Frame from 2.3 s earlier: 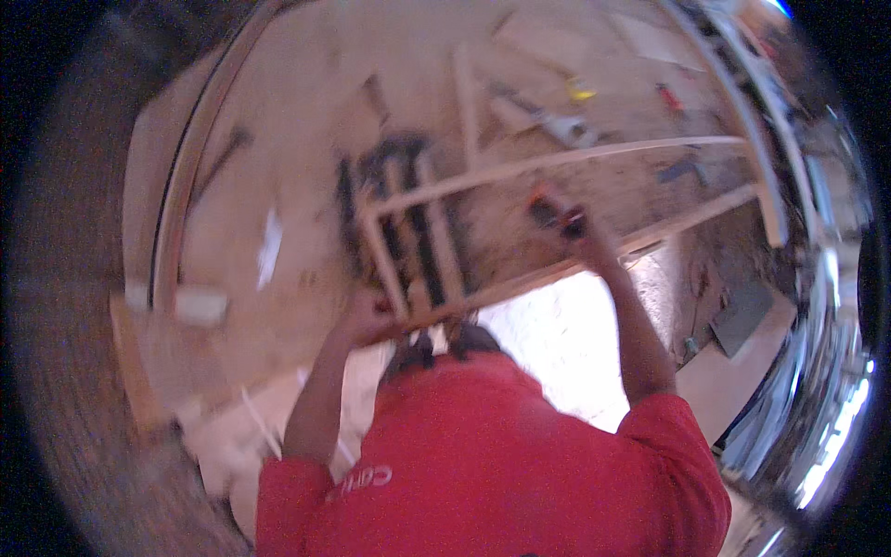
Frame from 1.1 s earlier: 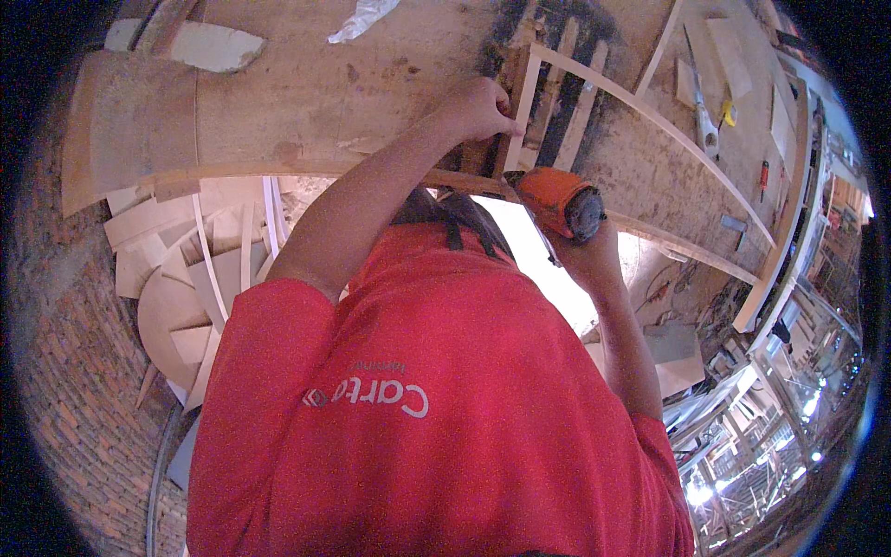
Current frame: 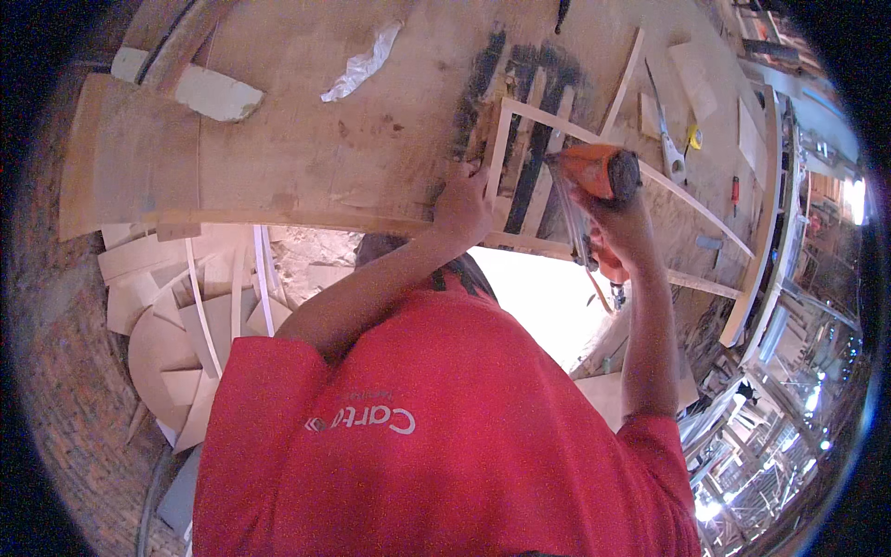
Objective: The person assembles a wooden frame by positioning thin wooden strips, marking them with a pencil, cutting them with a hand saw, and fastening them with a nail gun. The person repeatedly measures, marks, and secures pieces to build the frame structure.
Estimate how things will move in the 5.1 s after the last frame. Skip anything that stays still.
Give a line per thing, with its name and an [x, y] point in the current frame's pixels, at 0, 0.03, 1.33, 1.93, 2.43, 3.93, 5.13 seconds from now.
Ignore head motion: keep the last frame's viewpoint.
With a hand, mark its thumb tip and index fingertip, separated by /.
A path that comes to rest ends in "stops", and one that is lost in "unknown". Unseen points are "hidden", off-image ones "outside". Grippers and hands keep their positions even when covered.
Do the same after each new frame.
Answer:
orange nail gun: [593, 188] [594, 182] [569, 127] [565, 130] [569, 129] [554, 135] [549, 147]
left hand: [489, 197]/[484, 169] [489, 196]/[485, 167] [509, 144]/[494, 118] [503, 142]/[493, 128] [506, 143]/[492, 127] [489, 193]/[481, 186] [491, 193]/[485, 186]
right hand: [570, 190]/[583, 185] [570, 182]/[583, 180] [547, 125]/[558, 123] [542, 135]/[553, 134] [543, 131]/[557, 133] [532, 141]/[546, 136] [526, 152]/[538, 139]

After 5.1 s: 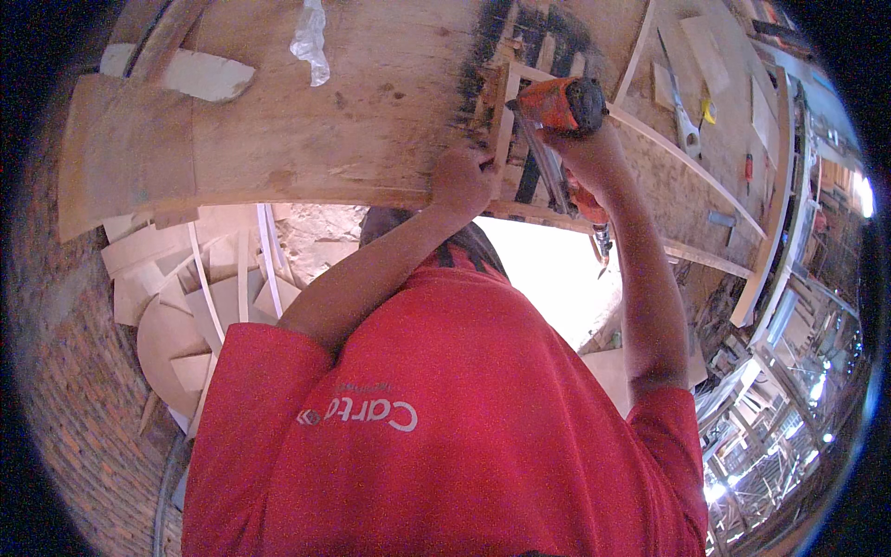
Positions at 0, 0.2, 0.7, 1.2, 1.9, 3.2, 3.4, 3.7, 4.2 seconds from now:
orange nail gun: [560, 121] [557, 123] [562, 120] [559, 120] [560, 143] [557, 155] [554, 174] [551, 180] [546, 183]
left hand: [499, 169]/[493, 162] [499, 171]/[492, 163] [498, 170]/[493, 163] [499, 166]/[492, 163] [497, 176]/[477, 175] [496, 179]/[476, 174] [481, 196]/[467, 187] [474, 199]/[457, 188] [473, 203]/[451, 185]
right hand: [535, 126]/[548, 112] [533, 131]/[545, 114] [538, 125]/[549, 117] [535, 125]/[550, 111] [533, 149]/[544, 135] [534, 172]/[544, 150] [534, 194]/[543, 174] [531, 199]/[540, 175] [523, 202]/[533, 174]

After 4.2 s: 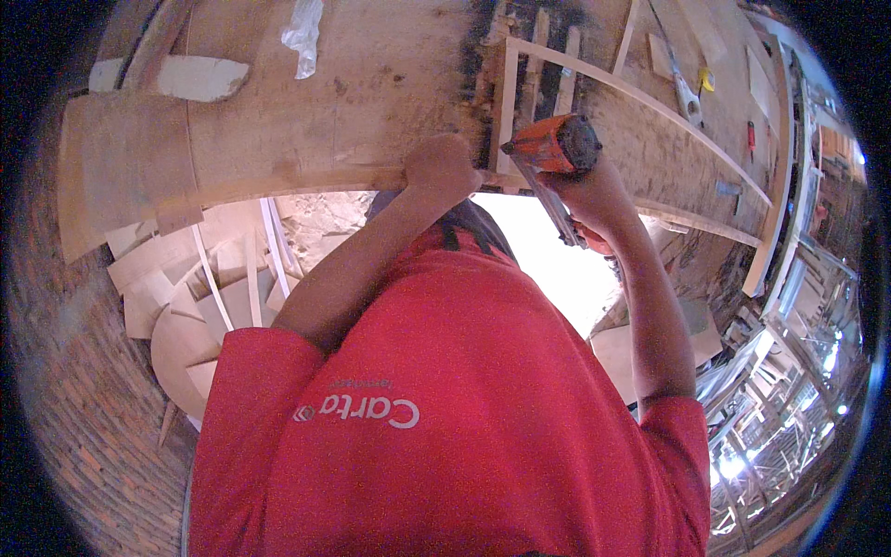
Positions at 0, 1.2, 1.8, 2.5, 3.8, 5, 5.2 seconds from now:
orange nail gun: [555, 155] [619, 288] [624, 329] [688, 286] hidden hidden hidden
left hand: [482, 180]/[458, 164] [599, 169]/[595, 155] [666, 195]/[670, 183] [705, 274]/[690, 278] [595, 244]/[575, 243] [491, 280]/[483, 283] [482, 285]/[477, 289]
right hand: [535, 174]/[542, 147] [620, 292]/[619, 295] [645, 330]/[645, 327] [685, 284]/[691, 277] [635, 311]/[635, 317] [677, 205]/[676, 201] [682, 119]/[680, 112]

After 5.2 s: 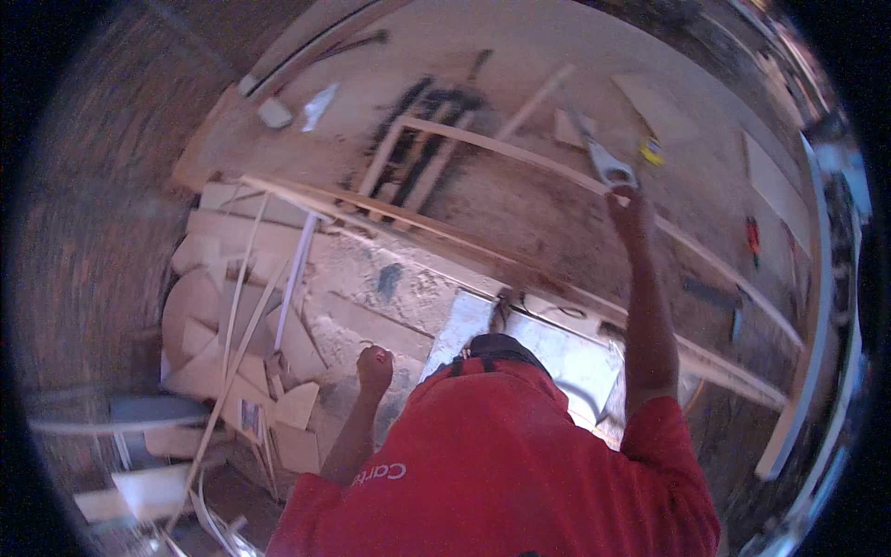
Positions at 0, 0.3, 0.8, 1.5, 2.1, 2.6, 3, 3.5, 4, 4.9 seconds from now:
hand saw with white handle: [601, 159] [603, 163] [647, 181] [351, 257] [331, 256] [324, 261] [345, 238] [360, 219] [360, 221] [347, 255]
long wooden frame: [571, 234] [571, 234] [571, 234] [572, 236] [485, 199] stops
left hand: [389, 353]/[383, 355] [356, 334]/[353, 337] [338, 201]/[334, 196] [377, 200]/[373, 204] [379, 203]/[372, 204] [377, 200]/[367, 207] [380, 202]/[374, 204] stops
right hand: [611, 198]/[615, 194] [610, 191]/[620, 192] [664, 220]/[668, 218] [342, 286]/[364, 280] [318, 284]/[340, 276] [315, 286]/[334, 280] [335, 263]/[355, 257] [347, 244]/[364, 240] [349, 245]/[369, 242] [335, 283]/[355, 278]

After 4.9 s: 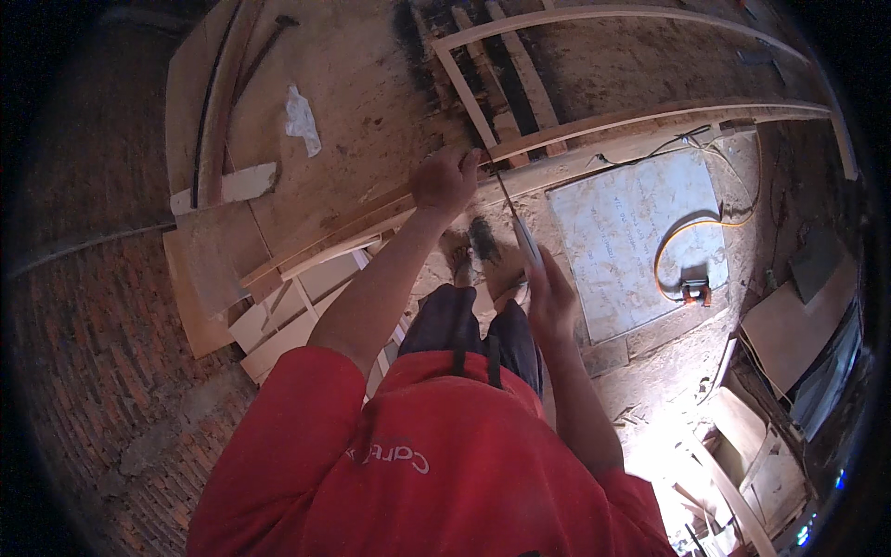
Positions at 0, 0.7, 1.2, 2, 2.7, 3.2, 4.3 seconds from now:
hand saw with white handle: [519, 227] [500, 200] [503, 195] [503, 203] [507, 215] [508, 205] [503, 202]
left hand: [476, 152]/[461, 159] [466, 144]/[450, 155] [466, 142]/[450, 152] [468, 146]/[455, 158] [464, 138]/[451, 151] [469, 143]/[454, 155] [461, 149]/[452, 162]
right hand: [531, 268]/[537, 245] [513, 237]/[517, 215] [513, 239]/[517, 212] [517, 244]/[522, 223] [519, 251]/[525, 230] [514, 241]/[524, 216] [511, 235]/[512, 214]

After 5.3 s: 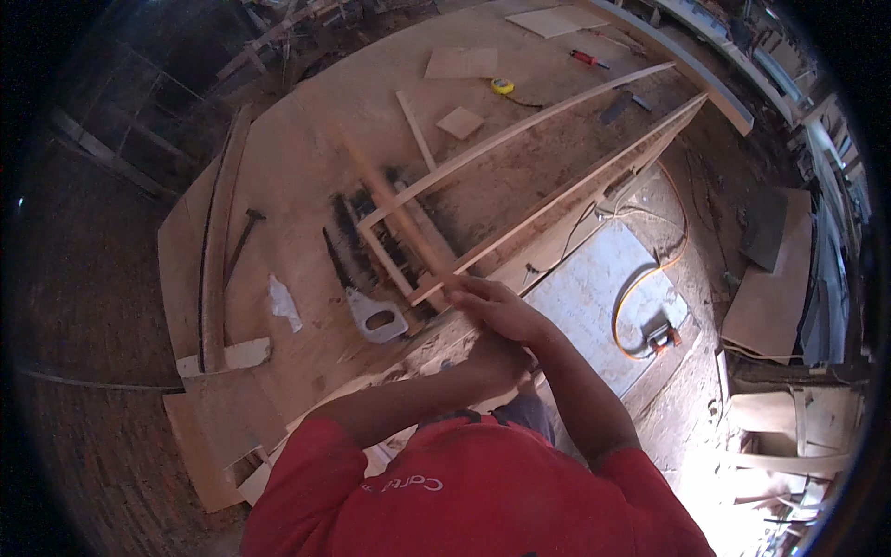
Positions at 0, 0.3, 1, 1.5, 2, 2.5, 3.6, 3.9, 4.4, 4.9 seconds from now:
hand saw with white handle: [362, 299] [362, 299] [362, 299] [362, 299] [362, 299] [362, 299] [315, 367] [324, 353] [302, 371] [438, 216]
thin wooden strip offcut: [411, 230] [581, 146] [631, 161] [633, 130] [617, 102] [589, 99] [574, 117] [567, 139] [545, 139] [551, 141]
left hand: [520, 369]/[515, 361] [613, 336]/[617, 326] [629, 161]/[631, 166] [612, 156]/[593, 150] [573, 214]/[560, 205] [563, 213]/[559, 210] [317, 392]/[305, 389] [316, 384]/[305, 382] [318, 397]/[308, 399] [438, 230]/[416, 228]
right hand: [456, 300]/[452, 283] [589, 238]/[586, 224] [650, 196]/[636, 201] [660, 200]/[659, 201] [664, 168]/[664, 157] [639, 153]/[642, 150] [622, 196]/[624, 192] [620, 203]/[622, 198] [615, 200]/[623, 191] [621, 177]/[625, 171]

